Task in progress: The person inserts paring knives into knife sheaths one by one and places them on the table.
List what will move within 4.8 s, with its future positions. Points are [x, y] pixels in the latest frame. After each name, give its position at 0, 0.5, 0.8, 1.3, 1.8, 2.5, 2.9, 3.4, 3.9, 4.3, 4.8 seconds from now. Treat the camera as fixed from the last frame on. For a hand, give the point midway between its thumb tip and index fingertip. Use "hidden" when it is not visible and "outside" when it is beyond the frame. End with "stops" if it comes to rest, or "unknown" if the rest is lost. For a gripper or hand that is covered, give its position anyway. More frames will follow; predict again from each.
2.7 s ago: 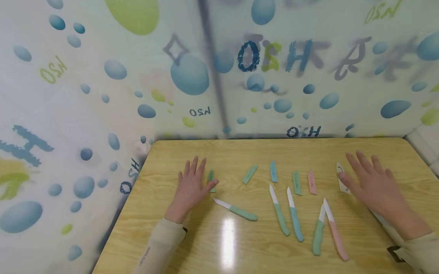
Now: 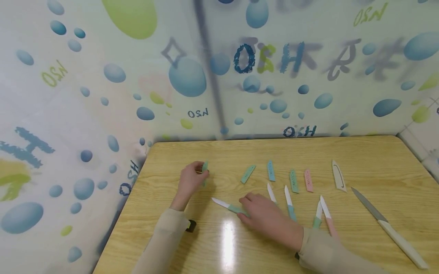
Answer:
green knife sheath: [204, 172] [205, 170] [204, 169] [205, 168] [211, 167] [224, 169] [230, 170] [234, 171] [236, 171] [237, 174] [240, 175]
green paring knife: [234, 209] [234, 209] [234, 208] [239, 207] [253, 200] [268, 200] [270, 198] stops
left hand: [203, 169] [202, 164] [201, 163] [202, 162] [208, 161] [218, 164] [225, 164] [230, 164] [231, 165] [233, 166] [235, 168]
right hand: [236, 209] [234, 213] [237, 211] [244, 211] [252, 201] [262, 203] [263, 201] [263, 197] [263, 197] [262, 200] [261, 200]

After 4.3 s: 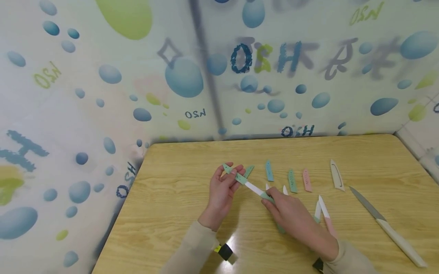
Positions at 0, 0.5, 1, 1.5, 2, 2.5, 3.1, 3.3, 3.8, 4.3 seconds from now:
green knife sheath: [235, 174] [237, 176] [240, 177] [241, 178] [242, 178] [245, 180] [248, 182] stops
left hand: [231, 167] [233, 169] [235, 169] [237, 171] [238, 172] [241, 173] [244, 175] [245, 176] [246, 176] [241, 175]

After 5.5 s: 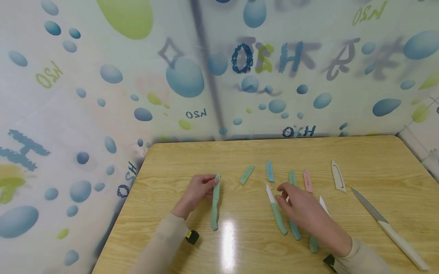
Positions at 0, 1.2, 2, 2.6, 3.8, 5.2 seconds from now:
green paring knife: [215, 205] [210, 220] stops
green knife sheath: [247, 175] [247, 175] [247, 175] [252, 171] [231, 171] [223, 172]
left hand: [215, 179] [221, 175] [246, 174] [244, 175] [231, 168] [226, 167]
right hand: [273, 193] [276, 193] [281, 190] [279, 190] [268, 205] [270, 215]

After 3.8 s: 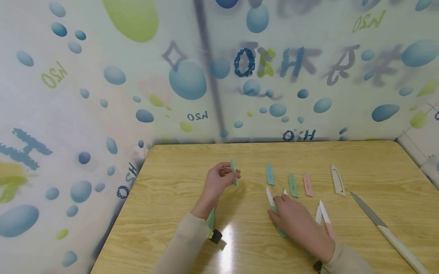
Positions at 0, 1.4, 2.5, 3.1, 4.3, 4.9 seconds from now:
green knife sheath: [235, 172] [227, 173] [234, 180] [237, 181] [241, 183] [243, 183]
green paring knife: [274, 209] [271, 213] [273, 199] stops
left hand: [232, 170] [227, 169] [232, 177] [235, 178] [239, 180] [239, 180]
right hand: [268, 208] [270, 218] [266, 202] [270, 204] [269, 207] [268, 208]

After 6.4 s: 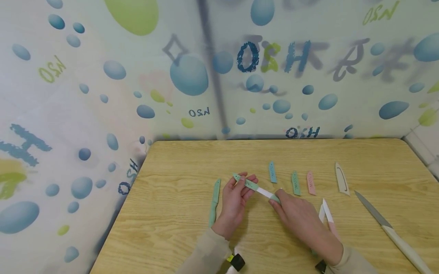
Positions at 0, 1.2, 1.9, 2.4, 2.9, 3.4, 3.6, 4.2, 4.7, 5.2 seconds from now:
green knife sheath: [246, 182] [245, 181] [248, 182] [249, 182] [250, 183] [252, 184] [253, 185] [254, 185] [255, 186] [246, 186]
green paring knife: [275, 198] [274, 197] [273, 197] [273, 197] [272, 196] [273, 196] [273, 196] [272, 196] [272, 197] [257, 204]
left hand: [242, 175] [242, 175] [245, 175] [246, 176] [247, 177] [249, 177] [250, 177] [252, 179] [252, 179] [241, 179]

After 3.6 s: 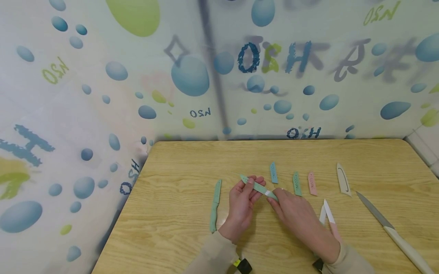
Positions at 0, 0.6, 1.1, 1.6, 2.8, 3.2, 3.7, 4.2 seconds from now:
green knife sheath: [254, 185] [255, 185] [256, 186] [247, 187] [232, 192] [229, 192] [233, 192] [233, 196]
green paring knife: [274, 196] [273, 196] [273, 197] [258, 204] [229, 209] [224, 208] [231, 208] [231, 211]
left hand: [251, 178] [253, 179] [253, 179] [242, 179] [231, 184] [229, 183] [229, 184] [233, 183]
right hand: [267, 200] [267, 200] [266, 201] [267, 198] [283, 196] stops

